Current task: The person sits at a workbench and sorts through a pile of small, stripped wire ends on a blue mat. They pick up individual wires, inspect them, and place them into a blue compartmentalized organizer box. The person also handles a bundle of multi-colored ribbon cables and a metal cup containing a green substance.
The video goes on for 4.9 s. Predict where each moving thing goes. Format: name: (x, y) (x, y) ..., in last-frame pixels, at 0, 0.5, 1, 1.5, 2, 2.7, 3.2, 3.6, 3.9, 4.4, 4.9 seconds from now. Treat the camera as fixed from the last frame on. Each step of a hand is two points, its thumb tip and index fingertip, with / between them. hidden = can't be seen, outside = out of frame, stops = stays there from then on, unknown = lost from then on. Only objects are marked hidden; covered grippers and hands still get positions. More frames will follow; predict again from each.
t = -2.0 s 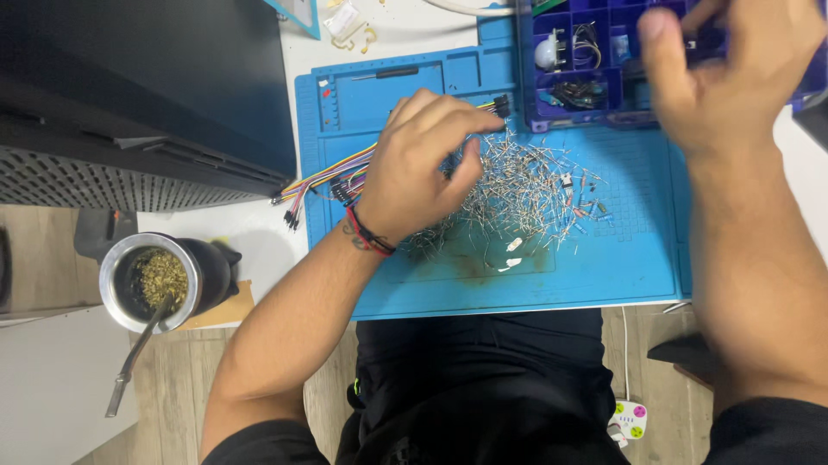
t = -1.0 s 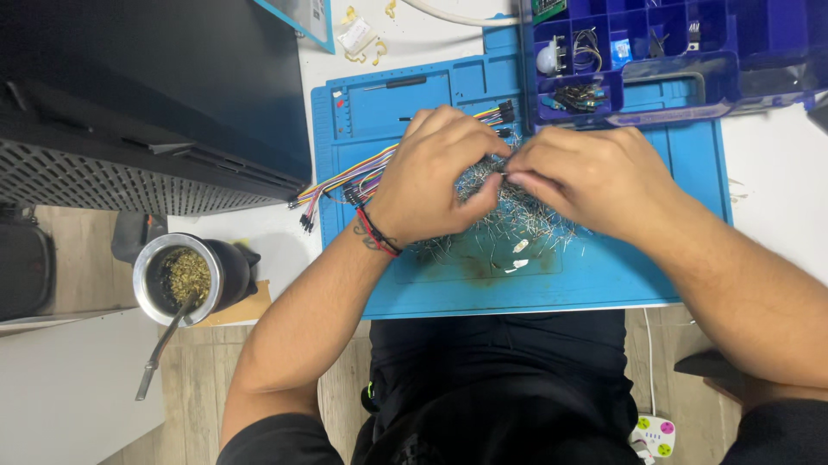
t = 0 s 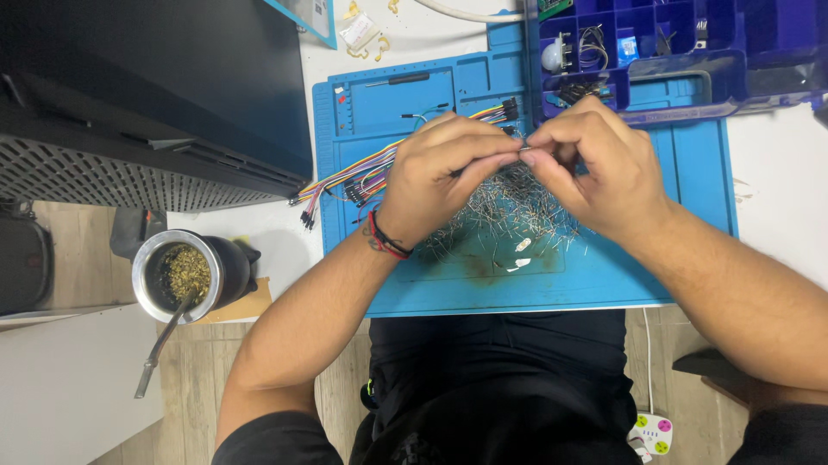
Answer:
left hand: (513, 154)/(522, 147) (507, 152)/(508, 149) (519, 164)/(528, 148) (509, 161)/(519, 156) (507, 159)/(512, 156) (512, 162)/(516, 156) (512, 163)/(514, 159) (512, 162)/(511, 160) (513, 161)/(513, 161) (517, 154)/(508, 126) (453, 135)/(482, 96)
right hand: (529, 147)/(534, 143) (531, 145)/(534, 146) (532, 147)/(537, 147) (536, 142)/(541, 146) (522, 159)/(542, 152) (530, 155)/(540, 155) (531, 158)/(533, 158) (529, 158)/(536, 156) (532, 155)/(539, 156) outside/(749, 38) outside

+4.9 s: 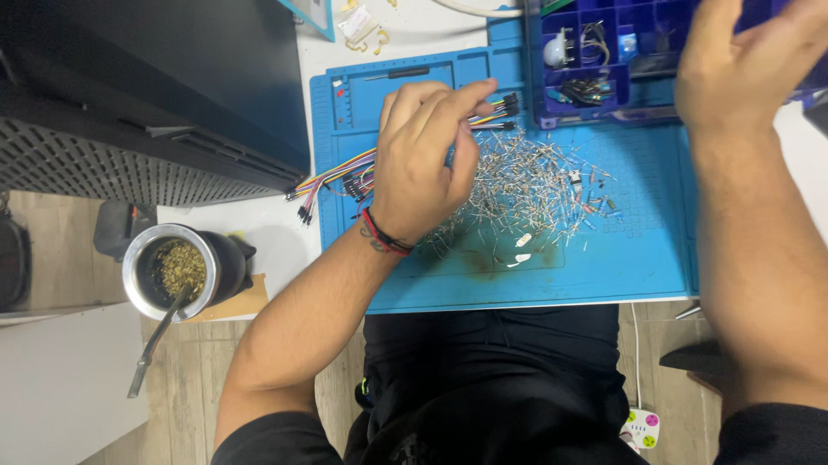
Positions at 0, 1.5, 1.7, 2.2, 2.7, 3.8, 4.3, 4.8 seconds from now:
white jumper wire: hidden hidden hidden hidden (440, 136) (463, 135) (409, 74) (513, 141)
multicolored ribbon cable bundle: (362, 161) (417, 129) (415, 125) (425, 126) (443, 116) (363, 155) stops
left hand: (457, 127)/(488, 87) (404, 162)/(398, 126) (413, 144)/(396, 132) (426, 116)/(413, 119) (427, 144)/(426, 127) (455, 132)/(460, 127) (387, 72)/(382, 77) (509, 161)/(503, 149)
right hand: outside (459, 247)/(438, 190) (457, 245)/(443, 191) (462, 194)/(455, 152) (468, 181)/(455, 154) (477, 169)/(508, 133) (487, 153)/(494, 124) (527, 118)/(547, 116)

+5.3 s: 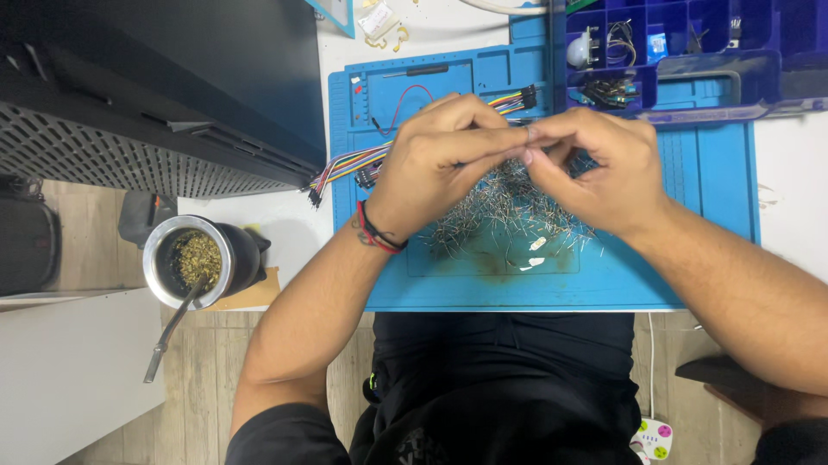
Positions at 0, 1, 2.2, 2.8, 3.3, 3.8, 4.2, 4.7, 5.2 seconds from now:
white jumper wire: (528, 142) (535, 136) (529, 136) (529, 140) (525, 142) (527, 137) (527, 141) (604, 55) (620, 38)
left hand: (517, 150)/(534, 135) (523, 151)/(534, 141) (520, 146)/(520, 143) (522, 151)/(521, 146) (522, 157)/(519, 152) (522, 149)/(519, 150) (517, 144)/(518, 143) (518, 140)/(519, 106) (505, 127)/(505, 101)
right hand: (526, 145)/(527, 137) (549, 124)/(541, 123) (534, 142)/(542, 131) (534, 145)/(540, 138) (538, 133)/(539, 129) (540, 137)/(547, 129) (539, 146)/(545, 131) (629, 50)/(617, 51) (633, 31)/(628, 22)

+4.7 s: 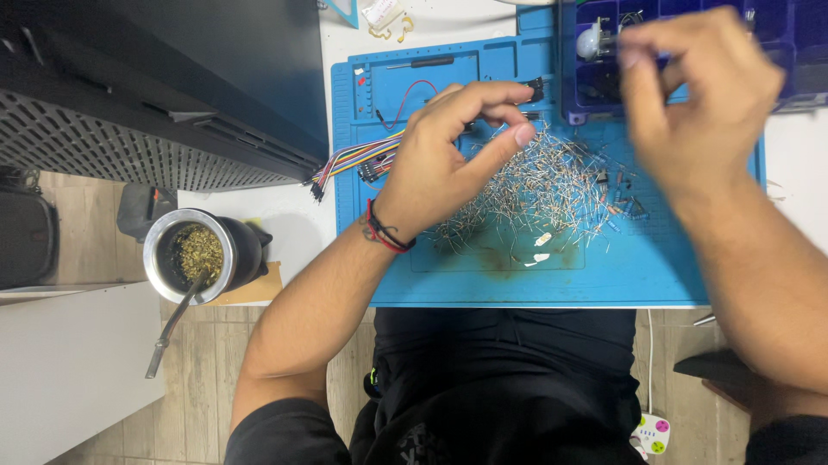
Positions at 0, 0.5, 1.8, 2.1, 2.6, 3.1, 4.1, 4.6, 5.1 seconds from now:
white jumper wire: (617, 45) (632, 28) (628, 34) stops
red jumper wire: (417, 83) (417, 83) hidden (421, 85) (439, 42) (585, 149) (522, 127) (563, 151) (537, 145)
left hand: (528, 132)/(530, 97) (514, 118)/(515, 92) (432, 117)/(425, 102) (416, 94)/(395, 72) (420, 62)/(418, 65) (550, 175)/(541, 162) (507, 123)/(521, 111) (546, 169)/(556, 157) (534, 168)/(545, 144)
right hand: (642, 40)/(630, 41) (645, 21)/(640, 12) (603, 77)/(598, 66) (569, 104)/(561, 104) (534, 138)/(524, 126) (626, 100)/(613, 121) (531, 157)/(539, 158) (594, 119)/(583, 132) (536, 148)/(543, 147)

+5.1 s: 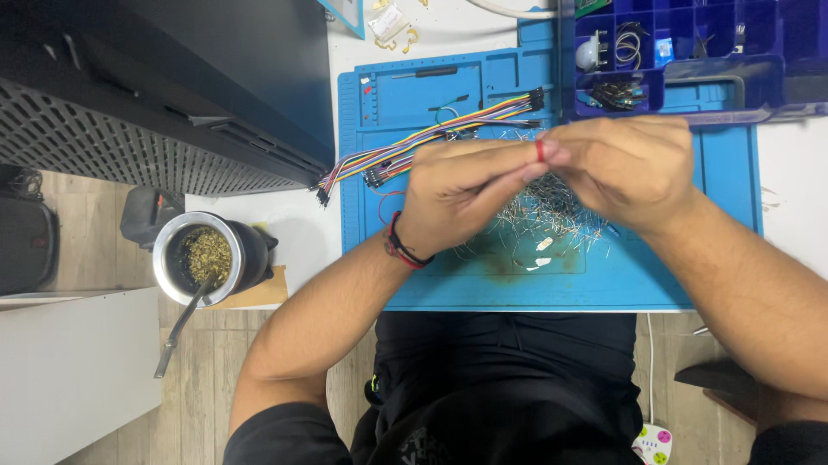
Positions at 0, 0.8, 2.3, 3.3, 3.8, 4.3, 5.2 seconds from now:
red jumper wire: (541, 151) (553, 146) (545, 134) (641, 42) (627, 43) (621, 43) (626, 39)
left hand: (538, 174)/(548, 150) (535, 167)/(553, 152) (532, 139)/(533, 136) (499, 109)/(502, 75) (487, 105)/(488, 74) (457, 89)/(458, 65) (401, 59)/(392, 67)
right hand: (539, 154)/(545, 154) (548, 153)/(558, 141) (563, 138)/(559, 125) (657, 32)/(660, 31) (639, 30)/(641, 26) (627, 30)/(640, 23) (626, 41)/(632, 32)

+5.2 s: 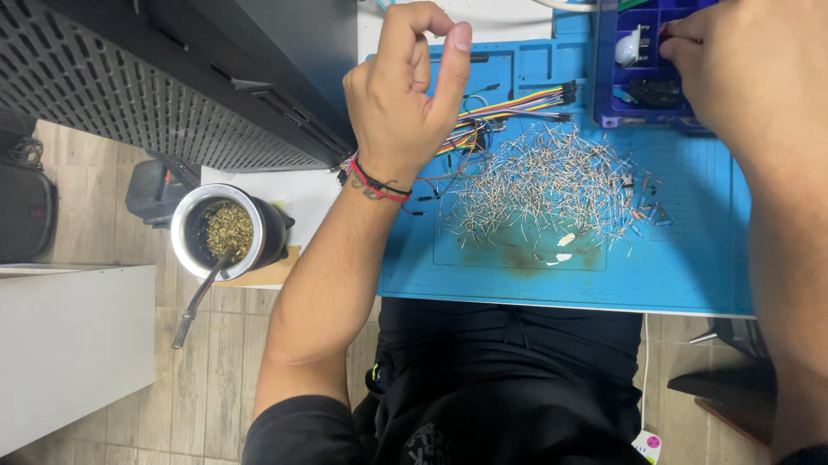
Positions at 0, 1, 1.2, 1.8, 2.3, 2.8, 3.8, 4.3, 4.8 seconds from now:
multicolored ribbon cable bundle: (466, 124) (466, 124) (494, 110) (486, 111) (478, 115) (477, 116) (470, 119) stops
left hand: (455, 34)/(443, 41) (462, 153)/(471, 153) (449, 137)/(463, 140) (448, 139)/(467, 141) (419, 129)/(457, 127) (448, 170)/(461, 127) (428, 123)/(457, 123) stops
right hand: (666, 39)/(673, 31) (571, 120)/(572, 131) (495, 242)/(481, 187) (474, 251)/(468, 178) (487, 197)/(508, 176) (498, 179)/(489, 134) (490, 140)/(497, 139) (526, 152)/(538, 148) (456, 201)/(463, 195)

